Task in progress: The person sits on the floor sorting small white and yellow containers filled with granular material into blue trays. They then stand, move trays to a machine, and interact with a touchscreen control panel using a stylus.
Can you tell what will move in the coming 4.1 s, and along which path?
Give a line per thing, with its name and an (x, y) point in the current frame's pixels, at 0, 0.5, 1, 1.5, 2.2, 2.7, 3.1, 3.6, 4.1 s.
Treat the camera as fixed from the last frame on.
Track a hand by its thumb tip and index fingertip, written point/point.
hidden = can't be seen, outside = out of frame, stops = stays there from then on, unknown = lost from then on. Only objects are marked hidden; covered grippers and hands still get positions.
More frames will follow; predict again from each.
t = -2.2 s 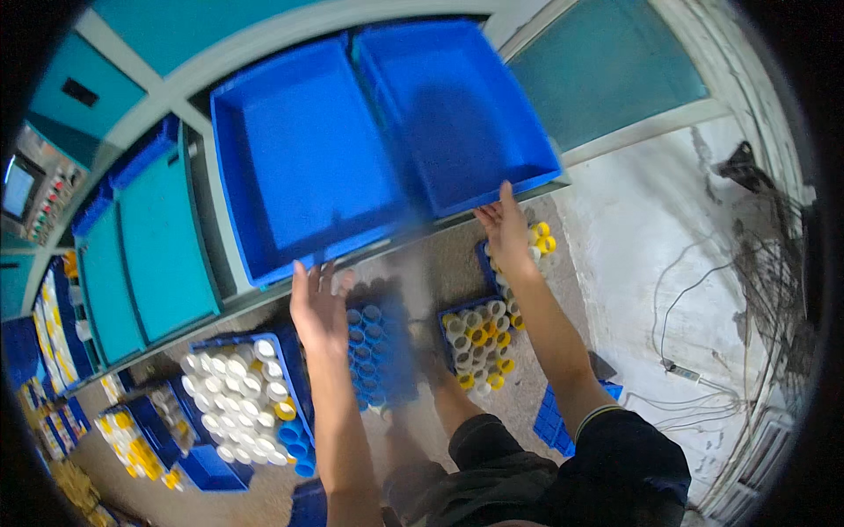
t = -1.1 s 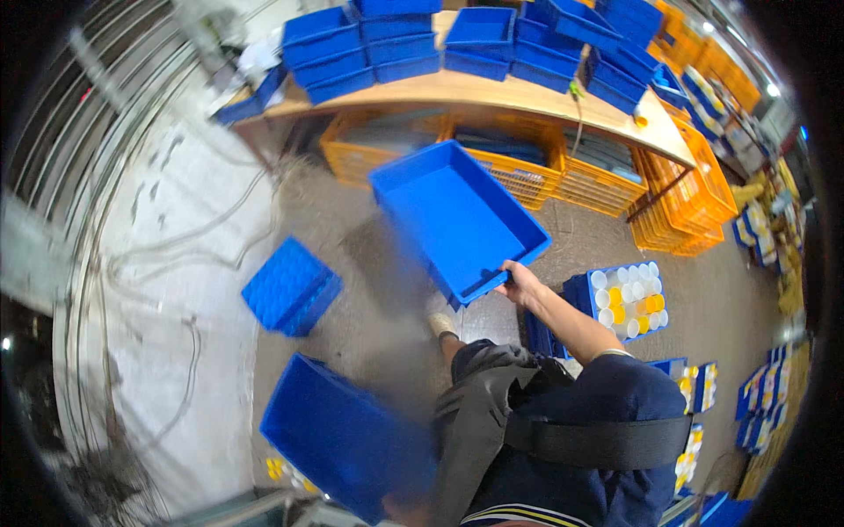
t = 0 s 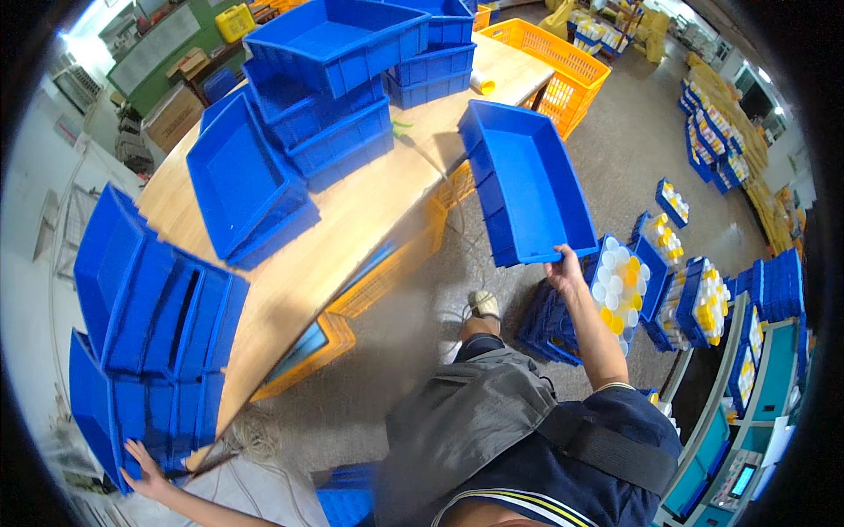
empty blue plastic bin: (95, 411) (116, 426) stops
empty blue plastic bin: (527, 182) (528, 80) hidden hidden hidden hidden hidden hidden hidden
green air blow gun: (400, 128) (400, 128) (389, 119) (512, 258) (632, 297) (505, 412) (480, 462) (558, 487) (563, 497)
blue tray of white and yellow cups: (616, 292) (616, 292) (616, 292) (609, 309) (607, 324) (553, 381) (534, 406) (549, 443) (550, 461)
left hand: (120, 461)/(126, 444) (415, 421)/(422, 417) (542, 369)/(535, 370) (612, 276)/(613, 273) (618, 275)/(616, 267) (582, 335)/(584, 326) (575, 357)/(578, 351) (575, 407)/(589, 402) (577, 424)/(579, 412)
right hand: (553, 244)/(554, 246) (547, 103)/(542, 106) (375, 136)/(375, 145) (460, 245)/(444, 254) (593, 281)/(577, 299) (479, 393)/(451, 395) (459, 444)/(431, 438) (530, 460)/(500, 456) (536, 464)/(509, 467)

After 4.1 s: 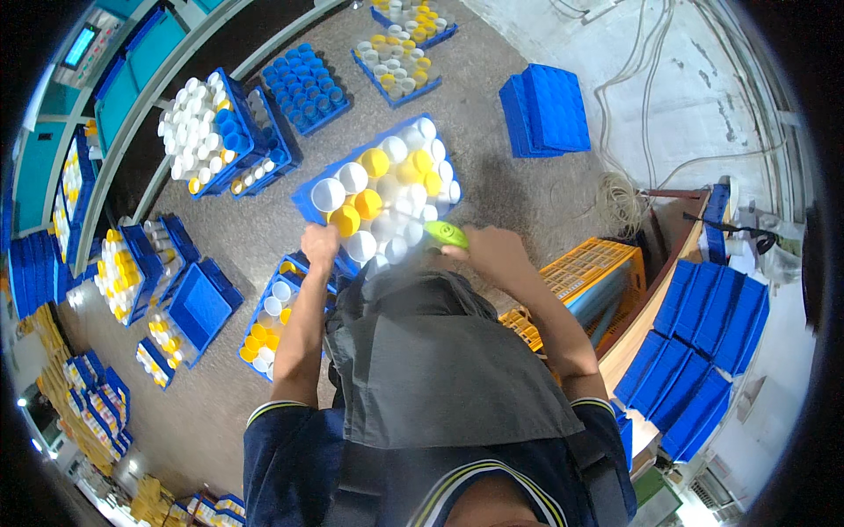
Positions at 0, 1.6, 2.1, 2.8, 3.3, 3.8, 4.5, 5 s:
green air blow gun: (447, 235) (515, 127) (494, 132) (484, 70) outside (517, 44) (503, 169) (542, 263)
blue tray of white and yellow cups: (382, 195) (419, 60) (435, 42) (396, 32) (348, 31) outside outside outside
left hand: (329, 223)/(322, 233) (349, 80)/(340, 91) (378, 50)/(367, 61) (345, 50)/(340, 60) (289, 59)/(285, 73) outside (350, 139)/(345, 150) (437, 126)/(435, 134)
right hand: (441, 249)/(466, 239) (513, 118)/(530, 139) (487, 111)/(509, 129) (468, 53)/(488, 57) outside (507, 29)/(518, 36) (494, 147)/(508, 163) (538, 242)/(543, 254)

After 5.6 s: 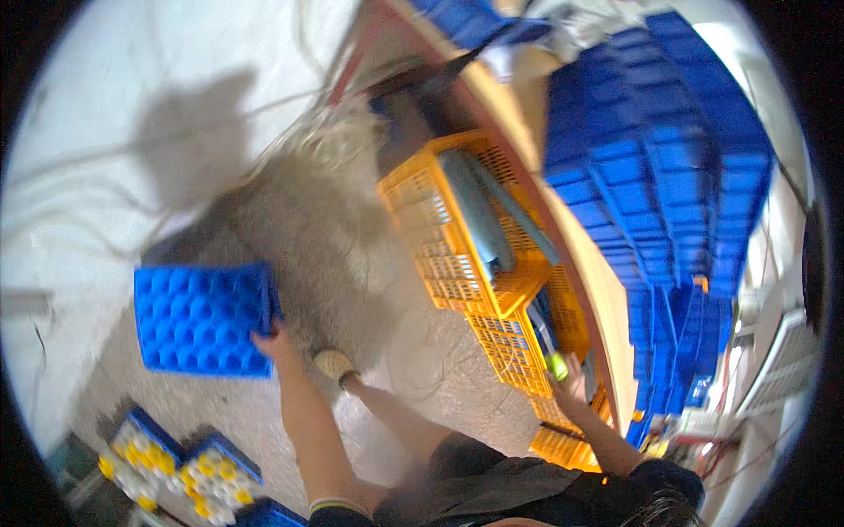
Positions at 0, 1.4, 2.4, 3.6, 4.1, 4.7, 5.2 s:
blue tray of blue cups: (204, 319) outside hidden hidden hidden hidden hidden
left hand: (258, 323)/(256, 319) outside outside outside outside outside outside
right hand: (548, 371)/(554, 356) (263, 484)/(252, 463) outside unknown

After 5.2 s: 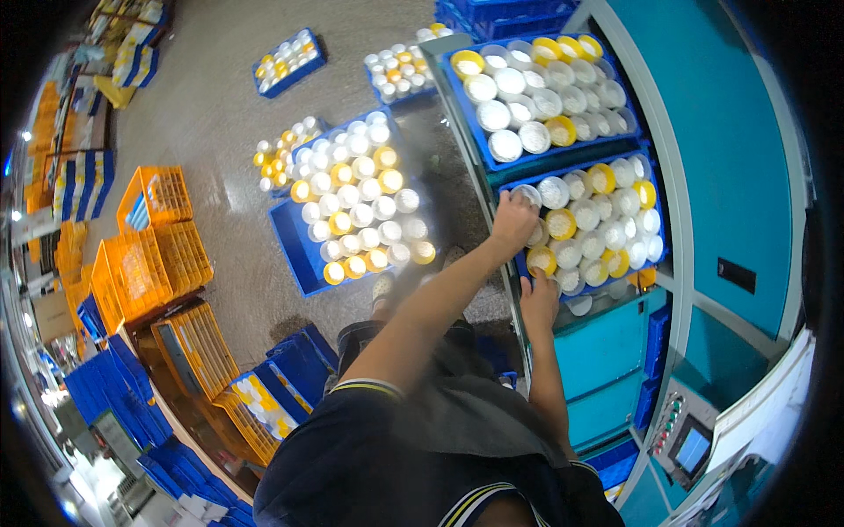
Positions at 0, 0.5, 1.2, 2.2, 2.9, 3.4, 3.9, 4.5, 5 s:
pair of white cups of granules: (530, 211) (501, 223) (233, 329) (234, 276) (242, 139) (306, 127) stops
yellow and white pair of cups of granules: (543, 266) (492, 292) (404, 332) (275, 285) (280, 147) (282, 153) stops
deep empty blue crate: (299, 248) (299, 248) (299, 248) (299, 248) (299, 248) (299, 248) (299, 248) (299, 248) (308, 226)
left hand: (528, 216)/(527, 213) (475, 237)/(472, 233) (231, 330)/(228, 330) (231, 281)/(228, 284) (238, 142)/(238, 143) (293, 131)/(296, 132) (305, 139)/(309, 138) (227, 200)/(231, 189) (235, 234)/(233, 224)
right hand: (523, 279)/(536, 268) (541, 268)/(554, 266) (398, 348)/(410, 342) (276, 299)/(281, 297) (277, 153)/(282, 157) (275, 158)/(288, 156) (301, 171)/(309, 168) (333, 170)/(345, 172) (304, 266)/(312, 267)

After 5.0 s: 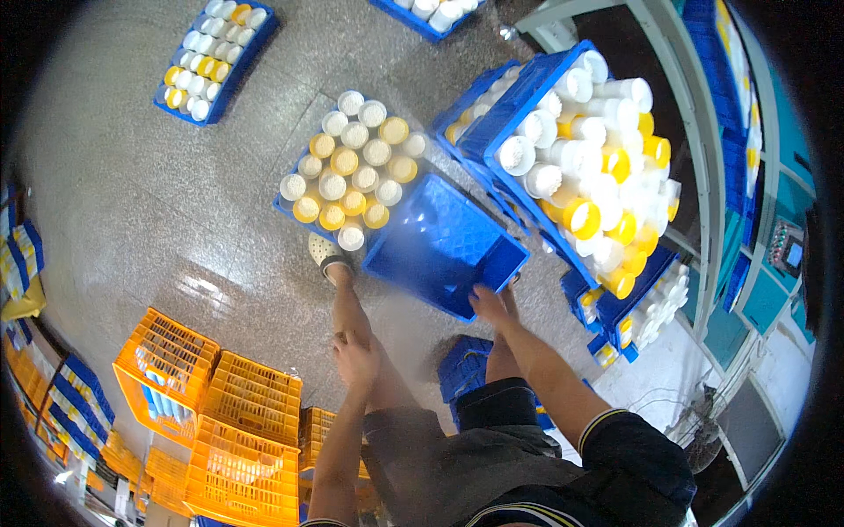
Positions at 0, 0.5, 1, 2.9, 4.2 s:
deep empty blue crate: (443, 248) (468, 261) (468, 261) (468, 261) hidden
left hand: (371, 342)/(348, 331) (384, 299)/(367, 290) (731, 499)/(743, 456) (676, 266)/(677, 241) (724, 151)/(712, 132)
right hand: (469, 295)/(473, 289) (498, 316)/(504, 305) (490, 343)/(499, 327) (733, 490)/(738, 493) (786, 261)/(786, 257)

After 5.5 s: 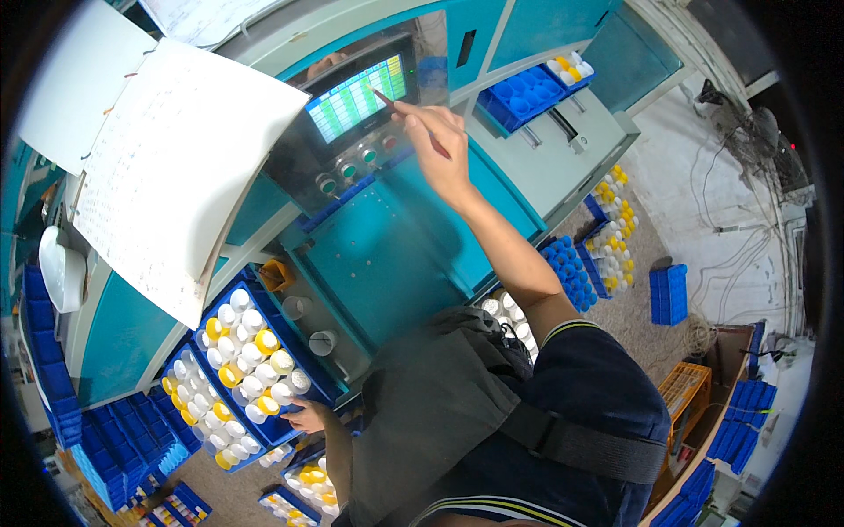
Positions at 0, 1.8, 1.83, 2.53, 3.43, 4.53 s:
red stylus pen: (393, 105) (373, 147) (374, 147) (376, 140) (369, 132) (373, 145)
left hand: (290, 397)/(281, 415) (290, 394)/(284, 413) (290, 394)/(284, 413) (298, 390)/(287, 410) (294, 379)/(285, 401) (296, 390)/(287, 406)
right hand: (409, 122)/(401, 107) (386, 167)/(383, 152) (386, 168)/(383, 152) (404, 154)/(393, 139) (387, 135)/(380, 120) (397, 163)/(390, 145)

